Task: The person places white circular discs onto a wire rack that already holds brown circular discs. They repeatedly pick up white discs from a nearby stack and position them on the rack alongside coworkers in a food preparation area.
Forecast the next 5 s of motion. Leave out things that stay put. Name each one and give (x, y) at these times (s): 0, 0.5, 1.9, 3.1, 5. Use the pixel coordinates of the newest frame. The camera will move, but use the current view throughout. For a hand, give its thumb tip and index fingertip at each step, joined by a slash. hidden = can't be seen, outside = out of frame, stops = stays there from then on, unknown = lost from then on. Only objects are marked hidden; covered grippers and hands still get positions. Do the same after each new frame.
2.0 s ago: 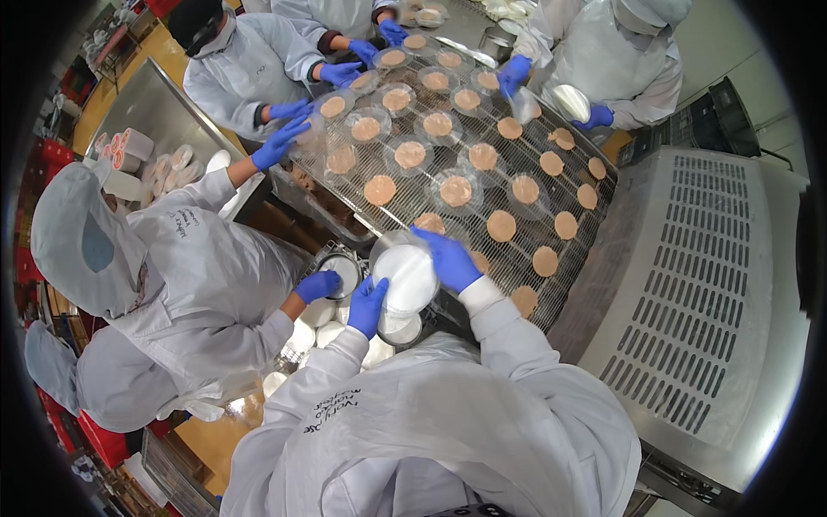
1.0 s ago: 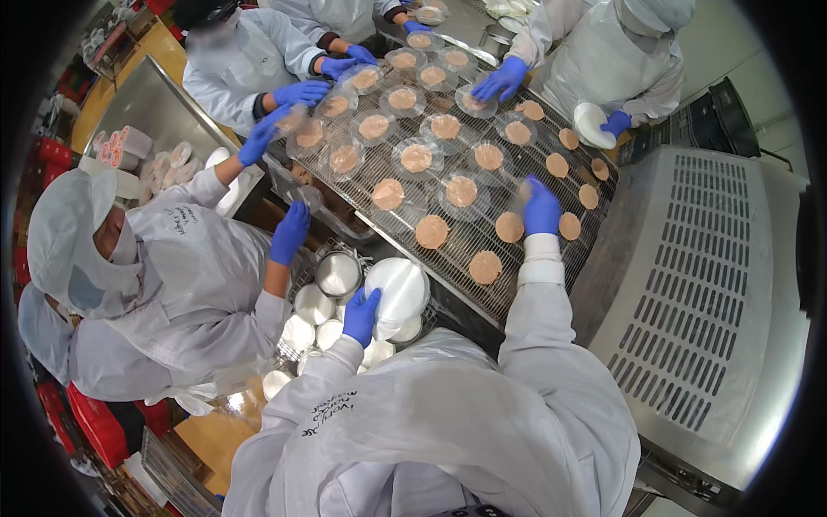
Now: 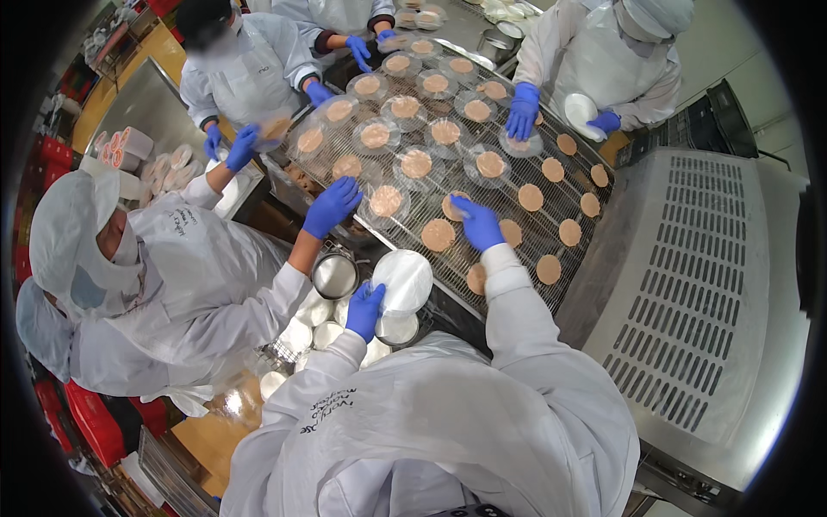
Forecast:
stack of white round sheets: (402, 282) (405, 283) (407, 237) (407, 243) (407, 256)
translucent round sheet: (463, 207) (445, 183) (383, 141) hidden hidden
left hand: (380, 286)/(381, 282) (386, 289)/(386, 285) (386, 247)/(387, 246) (391, 259)/(391, 254) (394, 268)/(395, 262)
right hand: (463, 203)/(461, 190) (436, 198)/(432, 185) (453, 179)/(453, 178) (434, 226)/(427, 207) (434, 242)/(429, 224)

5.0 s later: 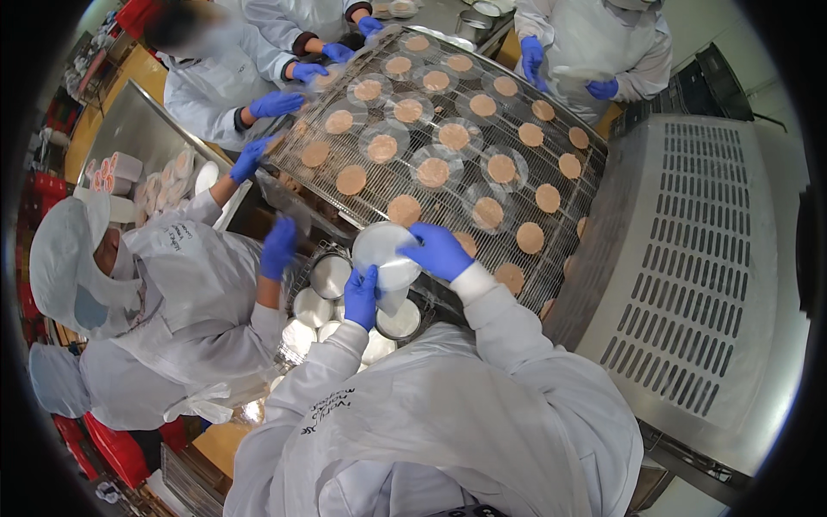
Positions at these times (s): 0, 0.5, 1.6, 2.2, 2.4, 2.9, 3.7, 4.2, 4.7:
stack of white round sheets: (386, 257) (389, 265) (392, 289) (402, 259) (402, 260) (407, 253) (382, 263) (385, 256) (381, 266)
translucent round sheet: hidden (543, 188) (450, 147) (450, 147) (450, 147) (450, 147) (450, 147) (450, 147) hidden
translucent round sheet: hidden hidden (444, 195) (501, 169) (479, 162) stops
translucent round sheet: hidden hidden hidden hidden hidden (451, 197) (382, 179) stops
translucent round sheet: hidden hidden hidden hidden hidden hidden hidden (405, 214) (501, 163)
right hand: (412, 241)/(406, 222) (549, 179)/(548, 174) (480, 181)/(474, 185) (507, 164)/(506, 156) (478, 195)/(474, 185) (465, 196)/(464, 180) (452, 171)/(447, 161) (415, 198)/(415, 195) (484, 164)/(482, 157)

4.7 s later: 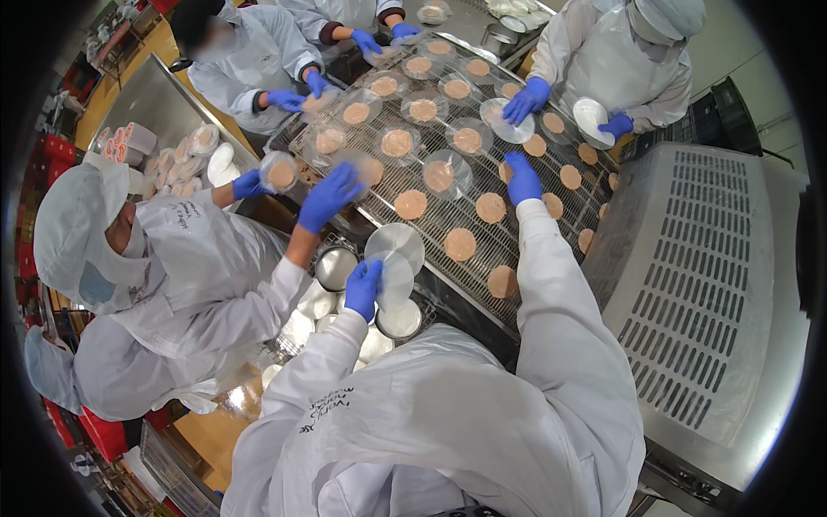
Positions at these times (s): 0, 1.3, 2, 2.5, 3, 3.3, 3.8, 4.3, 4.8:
stack of white round sheets: hidden hidden (347, 373) (347, 373) (335, 362) (335, 367) (326, 359) (323, 311) (396, 251)
left hand: (376, 264)/(380, 262) (385, 248)/(390, 249) (361, 257)/(366, 253) (302, 307)/(307, 303) (318, 357)/(314, 358) (314, 365)/(305, 367) (311, 353)/(302, 356) (296, 317)/(300, 312) (391, 265)/(381, 259)
right hand: (496, 165)/(494, 159) (513, 136)/(503, 139) (488, 183)/(491, 179) (334, 273)/(321, 265) (322, 337)/(322, 338) (310, 346)/(309, 346) (306, 345)/(305, 341) (296, 305)/(296, 291) (503, 153)/(496, 147)

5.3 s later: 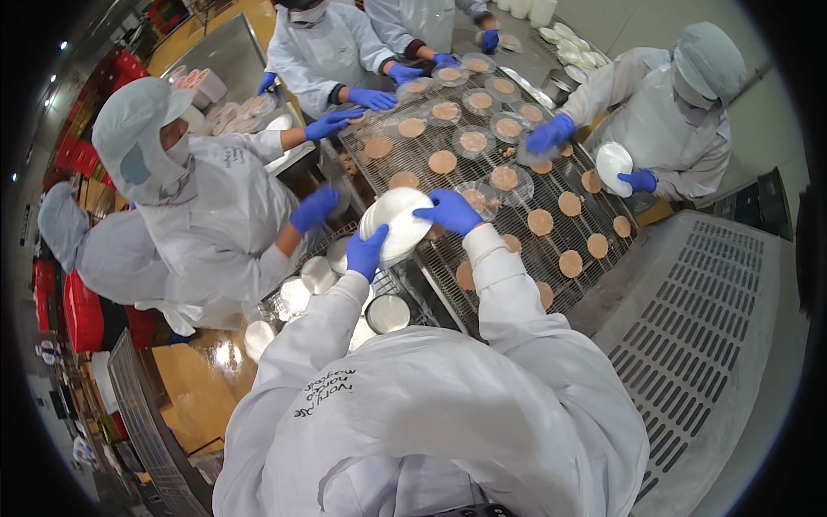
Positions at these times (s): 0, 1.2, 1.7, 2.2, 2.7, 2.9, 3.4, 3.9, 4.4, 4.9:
stack of white round sheets: (395, 222) (355, 258) (351, 255) (371, 252) (368, 261) (382, 264) (359, 246) (394, 273) (380, 254) (386, 261)
translucent round sheet: hidden (391, 235) (504, 175) hidden hidden hidden hidden hidden hidden hidden
translucent round sheet: hidden hidden hidden hidden hidden hidden (326, 203) (394, 279) (326, 219) (326, 219)
translucent round sheet: hidden hidden hidden hidden hidden hidden hidden hidden (481, 207) (444, 230)
left hand: (383, 226)/(377, 223) (331, 282)/(329, 273) (333, 267)/(331, 262) (352, 261)/(348, 255) (348, 272)/(346, 266) (354, 274)/(350, 268) (317, 248)/(319, 243) (365, 286)/(363, 277) (338, 263)/(340, 257) (350, 267)/(350, 259)
right hand: (424, 202)/(421, 191) (395, 230)/(403, 226) (501, 173)/(507, 167) (392, 236)/(393, 223) (500, 204)/(501, 195) (460, 232)/(460, 224) (413, 199)/(424, 194) (430, 260)/(434, 250) (469, 197)/(478, 196) (425, 244)/(433, 239)

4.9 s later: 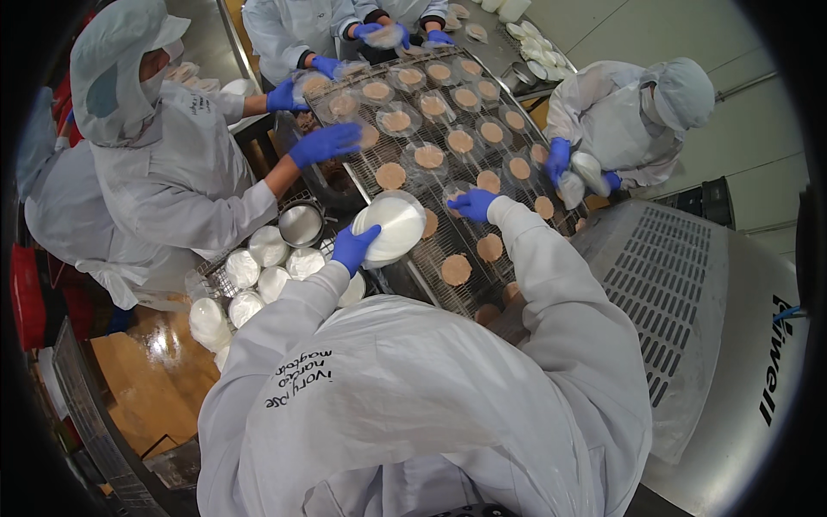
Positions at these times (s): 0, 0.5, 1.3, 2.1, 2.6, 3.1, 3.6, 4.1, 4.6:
stack of white round sheets: (388, 227) (398, 237) (380, 231) (441, 261) (487, 288) (429, 212) (424, 212) (423, 192) (428, 185)
translucent round sheet: hidden hidden hidden hidden hidden (475, 176) (512, 124) hidden hidden
left hand: (381, 228)/(372, 221) (391, 238)/(382, 231) (370, 234)/(361, 227) (431, 266)/(415, 255) (481, 290)/(461, 279) (426, 215)/(412, 209) (419, 211)/(405, 208) (416, 196)/(401, 194) (425, 187)/(411, 183)
right hand: (452, 209)/(454, 205) (502, 191)/(505, 189) (426, 201)/(442, 174) (476, 233)/(466, 210) (511, 268)/(502, 245) (493, 168)/(489, 164) (509, 130)/(507, 123) (449, 175)/(444, 170) (451, 172)/(450, 162)

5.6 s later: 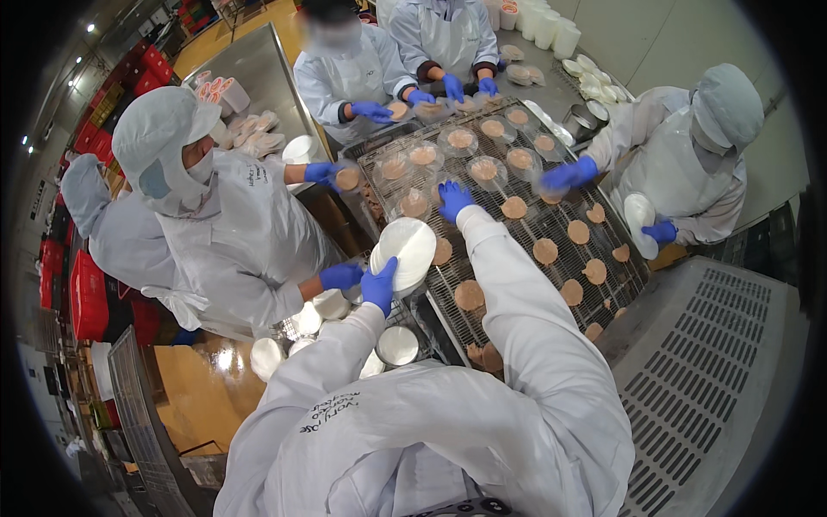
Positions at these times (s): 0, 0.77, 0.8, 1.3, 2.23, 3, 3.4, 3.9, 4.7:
stack of white round sheets: (403, 255) (407, 266) (407, 265) (407, 270) (410, 274) (407, 268) (408, 293) (409, 310) (402, 289)
translucent round sheet: hidden (456, 204) (454, 204) (429, 193) hidden hidden hidden hidden hidden
translucent round sheet: hidden hidden hidden hidden hidden hidden (455, 257) (481, 266) (450, 230)
left hand: (389, 264)/(380, 262) (399, 273)/(391, 272) (398, 272)/(390, 271) (398, 277)/(389, 274) (402, 278)/(394, 273) (400, 276)/(392, 271) (397, 301)/(389, 296) (397, 320)/(389, 314) (393, 295)/(387, 290)
right hand: (432, 195)/(437, 189) (446, 215)/(444, 209) (440, 220)/(439, 215) (491, 208)/(497, 198) (483, 219)/(484, 216) (429, 249)/(432, 246) (465, 249)/(465, 248) (477, 274)/(476, 266) (438, 249)/(439, 249)

